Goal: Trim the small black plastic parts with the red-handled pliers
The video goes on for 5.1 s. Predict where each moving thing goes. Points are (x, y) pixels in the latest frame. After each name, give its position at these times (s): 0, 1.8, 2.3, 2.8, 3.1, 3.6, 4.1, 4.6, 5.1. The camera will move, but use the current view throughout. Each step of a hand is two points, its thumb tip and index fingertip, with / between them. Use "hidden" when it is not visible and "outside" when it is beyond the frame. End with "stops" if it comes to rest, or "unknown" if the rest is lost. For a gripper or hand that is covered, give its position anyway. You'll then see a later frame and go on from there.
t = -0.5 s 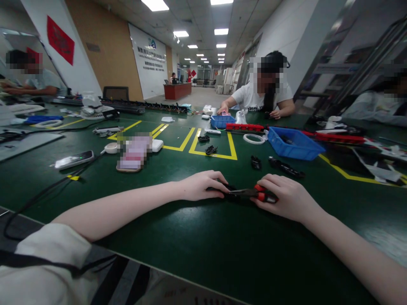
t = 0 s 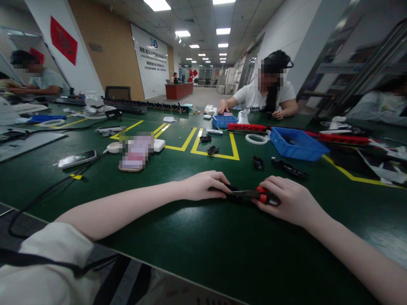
red-handled needle-nose pliers: (258, 195) (258, 184) (261, 187) (262, 187) (261, 183) (253, 182) (253, 181) (260, 178) (261, 187)
small black plastic part: (231, 193) (228, 192) (228, 192) (228, 192) (228, 192) (227, 192) (227, 190) (222, 186) (221, 184)
right hand: (258, 199)/(261, 190) (264, 183)/(261, 180) (266, 185)/(268, 182) (267, 193)/(271, 183) (265, 188)/(275, 179) (258, 189)/(265, 185) (257, 190)/(260, 178) (272, 185)/(270, 171) (268, 189)/(266, 181)

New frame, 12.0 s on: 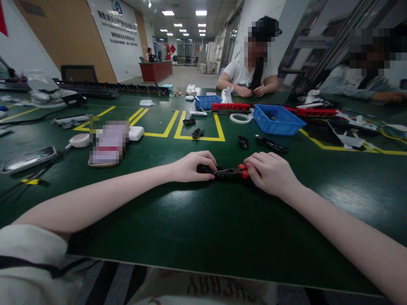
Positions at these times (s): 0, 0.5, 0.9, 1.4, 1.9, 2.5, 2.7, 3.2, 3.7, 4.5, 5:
right hand: (246, 165)/(246, 167) (246, 164)/(247, 166) (250, 162)/(250, 160) (248, 164)/(249, 165) (250, 161)/(249, 162) (247, 164)/(247, 165) (247, 163)/(246, 166) (251, 163)/(249, 164) (250, 161)/(251, 161) (247, 164)/(248, 162) (245, 163)/(245, 161)

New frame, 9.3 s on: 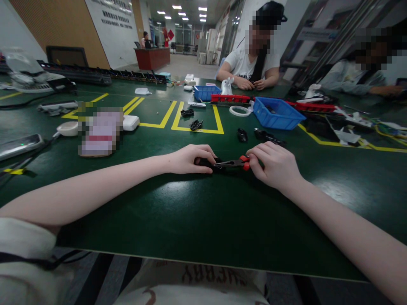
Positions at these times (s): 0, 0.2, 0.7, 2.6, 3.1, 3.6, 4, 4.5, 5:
red-handled needle-nose pliers: (242, 163) (244, 163) (241, 164) (246, 154) (246, 158) (245, 156) (244, 158) (248, 151) (252, 152)
small black plastic part: (208, 163) (208, 163) (207, 165) (216, 165) (216, 165) (216, 165) (215, 169) (216, 152) (216, 149)
right hand: (250, 156)/(249, 158) (252, 156)/(249, 158) (249, 157)/(246, 159) (258, 155)/(254, 146) (255, 166)/(253, 147) (255, 163)/(253, 146) (253, 164)/(252, 148) (257, 159)/(254, 142) (258, 158)/(258, 141)

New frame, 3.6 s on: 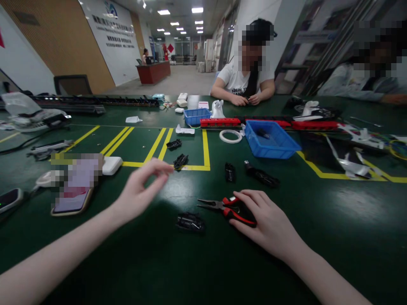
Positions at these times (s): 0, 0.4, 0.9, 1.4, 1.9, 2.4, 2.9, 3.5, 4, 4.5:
small black plastic part: (190, 223) (188, 228) (193, 202) stops
left hand: (170, 180)/(176, 172) (190, 239)/(205, 218) (196, 208)/(200, 200) (198, 208)/(196, 203) (197, 209)/(193, 204) (196, 210)/(193, 205) (196, 210)/(197, 205) (196, 211)/(199, 206) stops
right hand: (234, 217)/(234, 194) (233, 218)/(233, 195) (237, 210)/(233, 190) (238, 211)/(237, 190) (231, 217)/(230, 196) (229, 217)/(228, 197) (232, 219)/(231, 200) (230, 221)/(229, 201) (229, 221)/(228, 202) (233, 220)/(231, 200)

